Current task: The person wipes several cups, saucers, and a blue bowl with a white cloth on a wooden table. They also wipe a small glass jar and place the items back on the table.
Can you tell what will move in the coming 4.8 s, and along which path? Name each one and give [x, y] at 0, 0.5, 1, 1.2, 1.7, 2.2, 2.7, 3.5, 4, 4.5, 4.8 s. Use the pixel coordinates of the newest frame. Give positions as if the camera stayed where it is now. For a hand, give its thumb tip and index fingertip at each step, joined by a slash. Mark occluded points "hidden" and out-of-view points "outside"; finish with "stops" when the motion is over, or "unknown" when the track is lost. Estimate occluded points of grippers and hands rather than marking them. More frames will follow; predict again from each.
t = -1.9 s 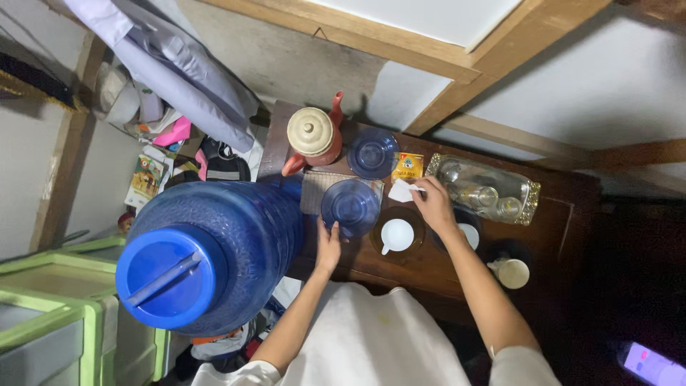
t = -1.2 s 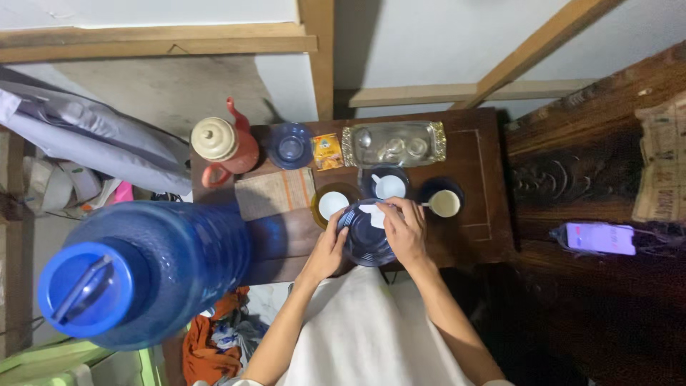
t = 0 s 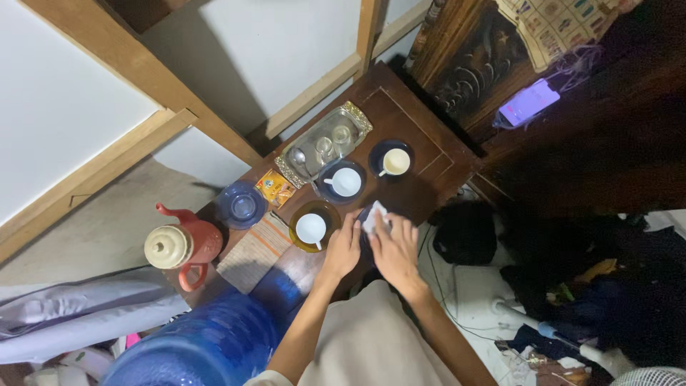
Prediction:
blue glass bowl: [375, 235] [345, 218] [322, 236] [318, 234] [324, 244] [323, 246] [324, 242] [332, 242] [327, 243] [328, 248] [332, 248]
small white cloth: [375, 218] [334, 252] [321, 220] [324, 242] [332, 227] [319, 232] [314, 236] [304, 241] [296, 234] [305, 242] [306, 251]
left hand: [358, 223]/[361, 211] [311, 223]/[312, 210] [289, 241]/[287, 226] [286, 242]/[282, 228] [294, 244]/[292, 230] [294, 245]/[296, 232] [288, 245]/[293, 233] [297, 249]/[298, 236] [293, 250]/[294, 232] [292, 252]/[296, 236] [298, 251]/[301, 237]
right hand: [372, 237]/[377, 214] [339, 273]/[335, 245] [324, 254]/[323, 214] [330, 289]/[325, 238] [336, 262]/[334, 222] [322, 256]/[319, 224] [314, 287]/[302, 261] [311, 273]/[307, 239] [308, 270]/[303, 235] [311, 271]/[300, 243] [317, 270]/[305, 250]

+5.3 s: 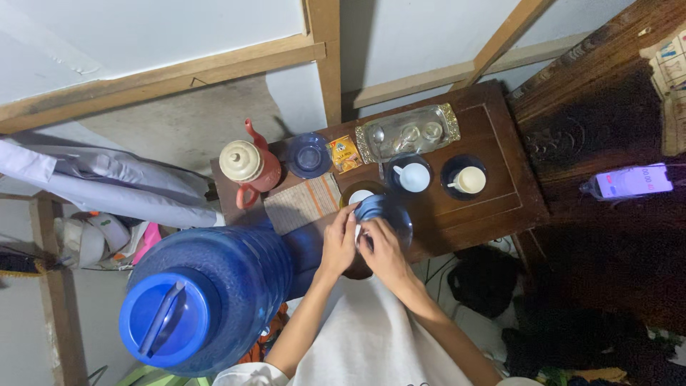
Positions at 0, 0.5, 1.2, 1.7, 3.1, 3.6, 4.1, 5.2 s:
blue glass bowl: [383, 227] [383, 227] [369, 213] [385, 219] [474, 244] [465, 236] [386, 264] outside
small white cloth: [359, 233] [357, 236] [380, 227] [390, 209] [455, 230] [447, 251] [390, 289] outside
left hand: [353, 217]/[359, 207] [351, 214]/[357, 205] [336, 210]/[338, 199] [354, 216]/[358, 204] [446, 221]/[447, 216] [434, 224]/[436, 212] [354, 280]/[351, 264] outside
right hand: [362, 237]/[362, 224] [358, 243]/[363, 237] [384, 229]/[387, 226] [392, 212]/[396, 211] [459, 229]/[463, 229] [449, 246]/[452, 242] [391, 289]/[391, 283] outside

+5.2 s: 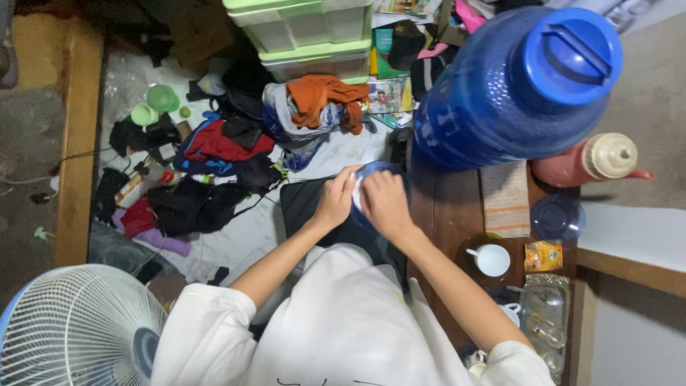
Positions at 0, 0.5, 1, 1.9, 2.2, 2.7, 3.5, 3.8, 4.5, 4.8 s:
blue glass bowl: [381, 195] [352, 166] [372, 187] [477, 230] [533, 285] [491, 323] [454, 339] [466, 346] [505, 333] [486, 328]
small white cloth: [358, 194] [337, 171] [354, 182] [462, 239] [539, 272] [502, 311] [465, 362] [469, 335] [510, 323] [524, 341]
left hand: [351, 175]/[359, 166] [324, 147]/[332, 138] [347, 168]/[355, 161] [474, 197]/[481, 197] [553, 256]/[555, 261] [526, 311]/[521, 314] [494, 338]/[485, 341] [503, 337]/[494, 340] [542, 317]/[533, 321] [523, 319]/[516, 324]
right hand: [362, 192]/[365, 188] [342, 171]/[344, 165] [359, 178]/[362, 175] [464, 239]/[468, 242] [544, 272]/[545, 275] [505, 312]/[504, 317] [462, 367]/[463, 371] [466, 337]/[465, 341] [500, 322]/[505, 326] [515, 340]/[520, 346]

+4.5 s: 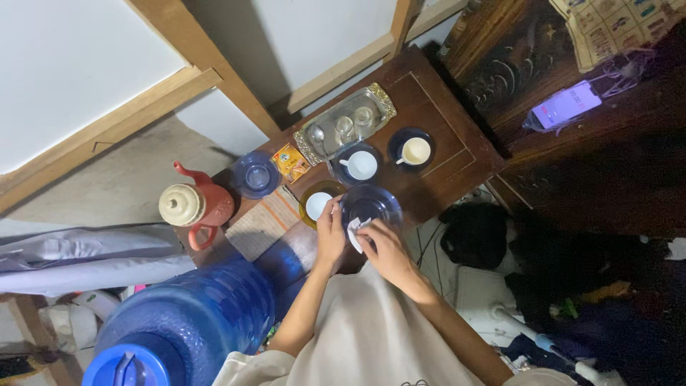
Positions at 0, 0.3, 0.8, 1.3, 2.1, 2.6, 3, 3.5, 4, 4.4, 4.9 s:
blue glass bowl: [370, 217] [376, 234] [372, 227] [357, 216] [368, 232] [371, 234] [373, 231] [371, 230] [368, 224] [357, 219] [356, 219]
small white cloth: [357, 233] [366, 203] [350, 227] [356, 238] [357, 217] [362, 218] [356, 230] [354, 230] [353, 233] [364, 226] [364, 221]
left hand: [337, 203]/[346, 198] [349, 213]/[358, 207] [340, 208]/[348, 201] [325, 207]/[332, 198] [338, 214]/[346, 204] [341, 214]/[349, 206] [342, 212]/[351, 205] [341, 212]/[348, 205] [335, 210]/[342, 199] [325, 212]/[329, 202] [324, 211]/[329, 203]
right hand: [361, 240]/[362, 236] [370, 209]/[372, 204] [351, 228]/[353, 228] [358, 239]/[360, 238] [362, 219]/[363, 217] [366, 217]/[369, 217] [356, 230]/[358, 230] [353, 230]/[357, 230] [353, 231]/[356, 232] [368, 227]/[370, 227] [368, 220]/[370, 219]

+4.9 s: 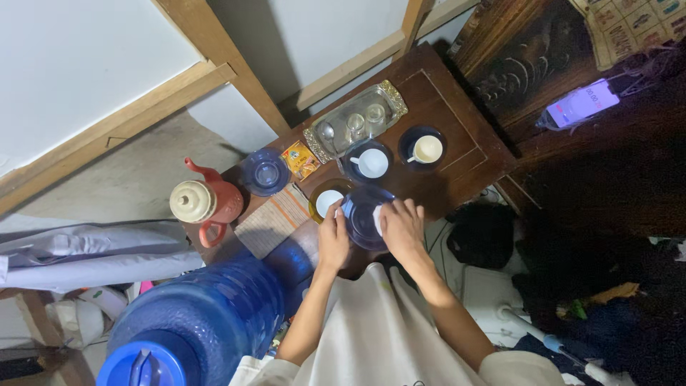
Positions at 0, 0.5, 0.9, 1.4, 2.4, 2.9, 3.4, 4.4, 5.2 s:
blue glass bowl: [371, 218] [369, 217] [355, 211] [361, 217] [363, 222] [353, 206] [353, 214] [361, 220] [359, 226]
small white cloth: [378, 219] [377, 217] [351, 224] [355, 215] [362, 196] [337, 228] [372, 196] [346, 209] [368, 197]
left hand: [339, 209]/[343, 201] [338, 210]/[344, 203] [320, 203]/[331, 199] [309, 213]/[329, 210] [326, 202]/[335, 228] [309, 201]/[326, 210] [315, 203]/[335, 203] [313, 206]/[341, 206] [316, 208]/[340, 212]
right hand: [383, 218]/[384, 217] [380, 218]/[381, 215] [363, 244]/[355, 230] [381, 222]/[378, 215] [368, 216]/[366, 193] [355, 255]/[342, 228] [370, 228]/[378, 193] [354, 248]/[353, 209] [375, 222]/[372, 196]

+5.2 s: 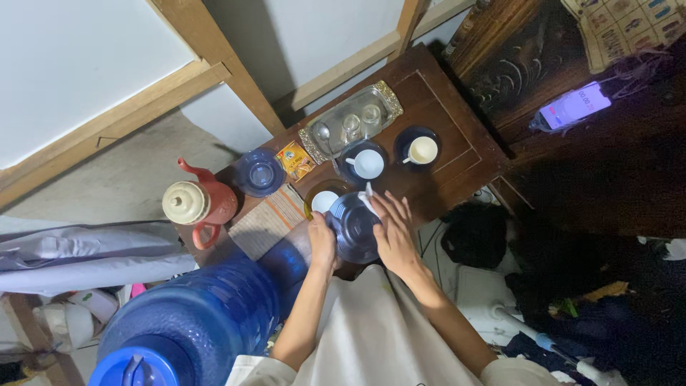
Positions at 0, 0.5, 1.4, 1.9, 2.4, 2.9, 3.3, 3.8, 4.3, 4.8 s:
blue glass bowl: [357, 227] [362, 227] [364, 225] [347, 214] [354, 214] [354, 219] [354, 220] [364, 219] stops
small white cloth: [367, 198] [362, 199] [368, 199] [338, 233] [375, 200] [370, 200] [363, 197] [351, 216] [373, 215] [344, 226]
left hand: [314, 209]/[337, 213] [323, 202]/[339, 220] [329, 201]/[342, 221] [307, 203]/[322, 207] [315, 204]/[334, 204] [313, 199]/[331, 207] [306, 208]/[335, 204] [312, 206]/[341, 201] [306, 203]/[336, 201] [302, 209]/[329, 205]
right hand: [374, 223]/[370, 197] [376, 223]/[367, 197] [375, 220]/[372, 196] [345, 266]/[342, 233] [373, 224]/[377, 194] [367, 225]/[371, 192] [364, 222]/[367, 189] [353, 234]/[351, 202] [371, 241]/[376, 206] [345, 259]/[341, 225]

